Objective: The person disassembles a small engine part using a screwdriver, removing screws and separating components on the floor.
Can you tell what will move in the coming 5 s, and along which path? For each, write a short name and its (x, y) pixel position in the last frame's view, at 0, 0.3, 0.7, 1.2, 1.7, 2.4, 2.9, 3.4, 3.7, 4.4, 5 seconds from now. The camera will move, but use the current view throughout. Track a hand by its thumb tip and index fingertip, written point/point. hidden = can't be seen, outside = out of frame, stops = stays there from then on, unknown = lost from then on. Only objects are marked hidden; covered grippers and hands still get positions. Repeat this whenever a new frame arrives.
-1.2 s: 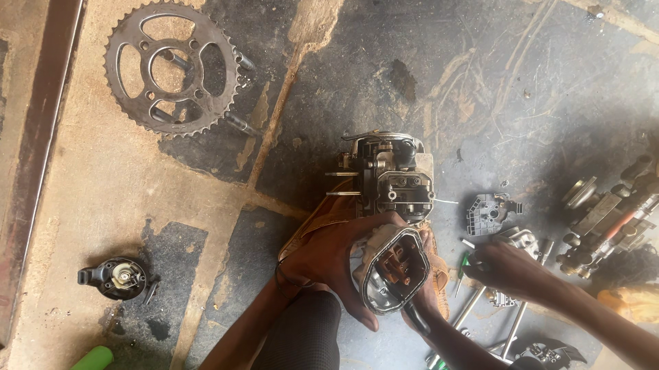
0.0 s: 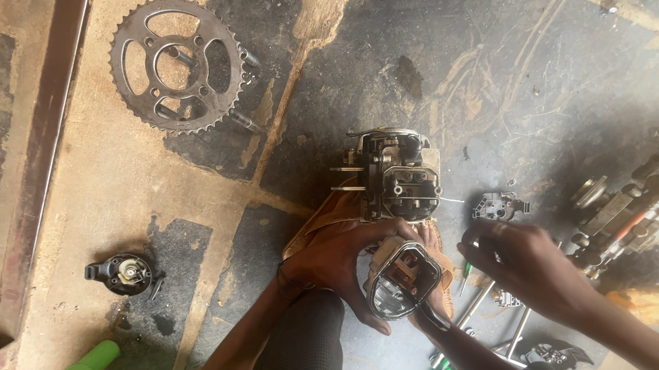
left hand: (382, 333)/(414, 247) (382, 338)/(416, 249) (384, 338)/(413, 255) (387, 331)/(409, 252) (386, 330)/(407, 255) (386, 326)/(406, 246) (383, 324)/(402, 238) (382, 327)/(401, 243) (383, 329)/(405, 246) (383, 329)/(408, 243) (385, 327)/(409, 240)
right hand: (473, 250)/(471, 254) (446, 279)/(438, 260) (435, 271)/(431, 259) (424, 263)/(426, 247) (419, 262)/(421, 247) (424, 255)/(429, 249) (456, 242)/(460, 247) (442, 264)/(443, 251) (436, 264)/(434, 252) (430, 276)/(428, 258) (454, 255)/(455, 242)

